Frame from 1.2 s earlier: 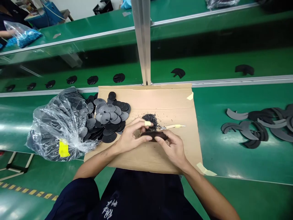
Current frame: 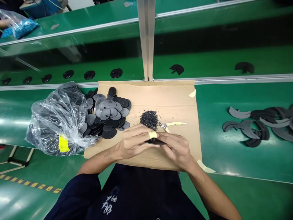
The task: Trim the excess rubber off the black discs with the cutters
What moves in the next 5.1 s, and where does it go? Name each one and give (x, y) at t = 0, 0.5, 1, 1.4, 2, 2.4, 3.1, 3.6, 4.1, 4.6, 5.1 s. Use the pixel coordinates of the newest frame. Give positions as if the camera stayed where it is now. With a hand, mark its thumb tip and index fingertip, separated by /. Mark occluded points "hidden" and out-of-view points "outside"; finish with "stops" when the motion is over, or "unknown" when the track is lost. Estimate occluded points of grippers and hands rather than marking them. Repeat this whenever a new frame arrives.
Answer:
yellow-handled cutters: (169, 126) (169, 126) (169, 128) (171, 129) (166, 135) (167, 132) (169, 133) (168, 142) (164, 147) (160, 146) (169, 136)
black disc with curved flap: (155, 141) (154, 138) (145, 132) (147, 131) (147, 133) (147, 131) (153, 132) (152, 145) (156, 138) (155, 135) (151, 136)
left hand: (159, 143)/(161, 134) (158, 140)/(161, 133) (151, 134)/(149, 131) (151, 133)/(153, 127) (152, 138)/(153, 130) (153, 135)/(153, 128) (158, 136)/(155, 129) (157, 144)/(157, 141) (156, 139)/(158, 136) (150, 133)/(155, 133) (149, 133)/(152, 131)
right hand: (161, 139)/(153, 137) (158, 138)/(153, 135) (170, 132)/(171, 121) (169, 131)/(166, 123) (164, 137)/(161, 128) (165, 132)/(163, 126) (160, 133)/(163, 129) (158, 141)/(160, 139) (160, 139)/(160, 137) (162, 138)/(158, 138) (168, 133)/(162, 126)

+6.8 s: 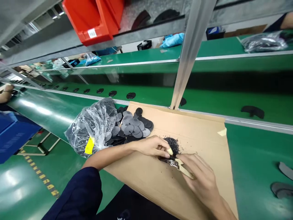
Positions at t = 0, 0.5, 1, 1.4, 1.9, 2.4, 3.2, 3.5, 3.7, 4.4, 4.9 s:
yellow-handled cutters: (180, 167) (214, 179) (210, 179) (207, 174) stops
black disc with curved flap: (167, 157) (156, 97) (155, 106) stops
black curved flap piece: (183, 101) (183, 101) (177, 119) (168, 144) (190, 174) (178, 174) (180, 181) (182, 172) (180, 170) (179, 170) (177, 173)
black round disc: hidden hidden hidden hidden (139, 113) (170, 160) (166, 173) (172, 166) (171, 166) (171, 166) (168, 168)
left hand: (170, 155)/(170, 156) (158, 99)/(157, 99) unknown
right hand: (183, 163)/(177, 157) (207, 177)/(207, 168) (208, 179)/(209, 167) (179, 170)/(177, 153) (188, 170)/(183, 161) (176, 166)/(172, 162) (173, 168)/(172, 172) (176, 164)/(175, 168) (175, 164)/(174, 168) (176, 165)/(176, 172) (176, 172)/(171, 168)

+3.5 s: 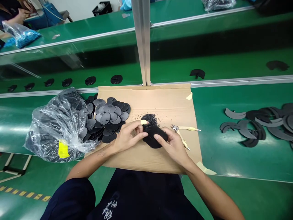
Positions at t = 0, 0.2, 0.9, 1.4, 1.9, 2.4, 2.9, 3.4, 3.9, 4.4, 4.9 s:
black curved flap piece: (157, 137) (156, 136) (154, 136) (152, 140) (153, 142) (155, 138) (151, 139) (152, 146) (152, 148) (152, 147) (140, 131)
black round disc: (152, 135) (151, 135) (151, 136) (148, 139) (150, 142) (151, 138) (147, 138) (147, 145) (147, 147) (147, 146) (140, 131)
left hand: (147, 130)/(149, 124) (149, 133)/(152, 126) (150, 134)/(154, 124) (155, 142)/(157, 133) (156, 143)/(157, 136) (155, 138)/(154, 131) (153, 137)/(151, 130) (156, 150)/(156, 136) (153, 147)/(157, 138) (154, 149)/(159, 140) (145, 127)/(147, 123)
right hand: (154, 132)/(155, 136) (154, 133)/(155, 136) (154, 134)/(157, 139) (155, 139)/(150, 137) (156, 142)/(151, 140) (154, 140)/(150, 137) (152, 139)/(150, 136) (161, 142)/(150, 139) (161, 142)/(150, 139) (160, 143)/(150, 139) (179, 135)/(181, 126)

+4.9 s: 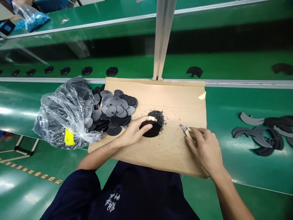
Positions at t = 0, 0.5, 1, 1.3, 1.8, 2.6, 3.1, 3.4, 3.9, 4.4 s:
yellow-handled cutters: (189, 133) (172, 141) (173, 142) (173, 139) (175, 137) (175, 140) (175, 141) (176, 140) (177, 144) (175, 149)
black curved flap piece: (153, 129) (154, 134) (155, 137) (154, 135) (157, 131) (161, 139) (161, 143) (164, 143) (160, 138) (162, 139)
black round disc: (147, 128) (147, 132) (148, 135) (148, 133) (153, 131) (154, 137) (155, 140) (158, 142) (153, 137) (156, 139)
left hand: (153, 125)/(156, 121) (158, 138)/(157, 132) (158, 140)/(158, 134) (158, 139)/(158, 132) (157, 133)/(155, 128) (154, 136)/(161, 132) (153, 136)/(162, 135) (155, 138)/(163, 137) (161, 139)/(162, 135) (157, 148)/(162, 132)
right hand: (187, 136)/(190, 126) (166, 143)/(166, 129) (168, 143)/(167, 132) (170, 140)/(169, 131) (170, 137)/(169, 129) (173, 135)/(169, 129) (179, 136)/(171, 133) (178, 136)/(171, 132) (169, 141)/(169, 136) (174, 139)/(170, 139)

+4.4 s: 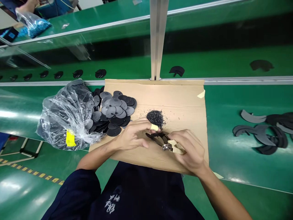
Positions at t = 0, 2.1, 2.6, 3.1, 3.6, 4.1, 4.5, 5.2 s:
yellow-handled cutters: (173, 147) hidden (172, 162) (176, 163) (175, 150) (173, 146) (173, 147) (175, 158)
black curved flap piece: (160, 138) (167, 139) (161, 143) (162, 147) (147, 144) (146, 147) (146, 149) (146, 146)
black round disc: (153, 138) (157, 140) (156, 141) (157, 143) (143, 137) (143, 141) (143, 142) (143, 139)
left hand: (153, 147)/(160, 131) (155, 136)/(156, 133) (155, 139)/(156, 136) (157, 144)/(156, 140) (146, 145)/(149, 136) (147, 150)/(151, 140) (147, 150)/(151, 142) (148, 146)/(151, 140)

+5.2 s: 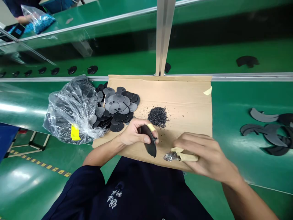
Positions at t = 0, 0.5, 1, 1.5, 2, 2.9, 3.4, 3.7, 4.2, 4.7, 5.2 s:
yellow-handled cutters: (179, 155) (186, 159) (187, 162) (186, 166) (184, 169) (170, 160) (188, 130) (192, 124) (189, 125) (230, 137) (230, 137)
black curved flap piece: (150, 142) (160, 139) (166, 142) (176, 137) (177, 138) (169, 134) (128, 63) (126, 65) (122, 67) stops
black round disc: (146, 135) (153, 134) (159, 143) (158, 149) (157, 149) (160, 134) (124, 62) (123, 64) (120, 68) stops
black curved flap piece: (168, 67) (168, 67) (168, 67) (168, 67) (168, 67) (168, 67) (168, 67) (168, 67) (143, 51) hidden (169, 124)
left hand: (151, 142)/(155, 136) (158, 138)/(153, 131) (156, 141)/(154, 136) (156, 142)/(157, 138) (155, 144)/(153, 140) (152, 129)/(159, 127) (136, 64)/(134, 65) (130, 64)/(128, 63) (155, 68)/(152, 67) (144, 82)/(145, 84) (135, 105)/(138, 102)
right hand: (173, 148)/(170, 147) (167, 148)/(167, 144) (179, 146)/(172, 144) (183, 147)/(175, 148) (182, 148)/(176, 150) (174, 143)/(167, 143) (187, 126)/(184, 120) (191, 126)/(190, 120) (187, 124)/(188, 118) (183, 127)/(192, 112) (169, 111)/(166, 112)

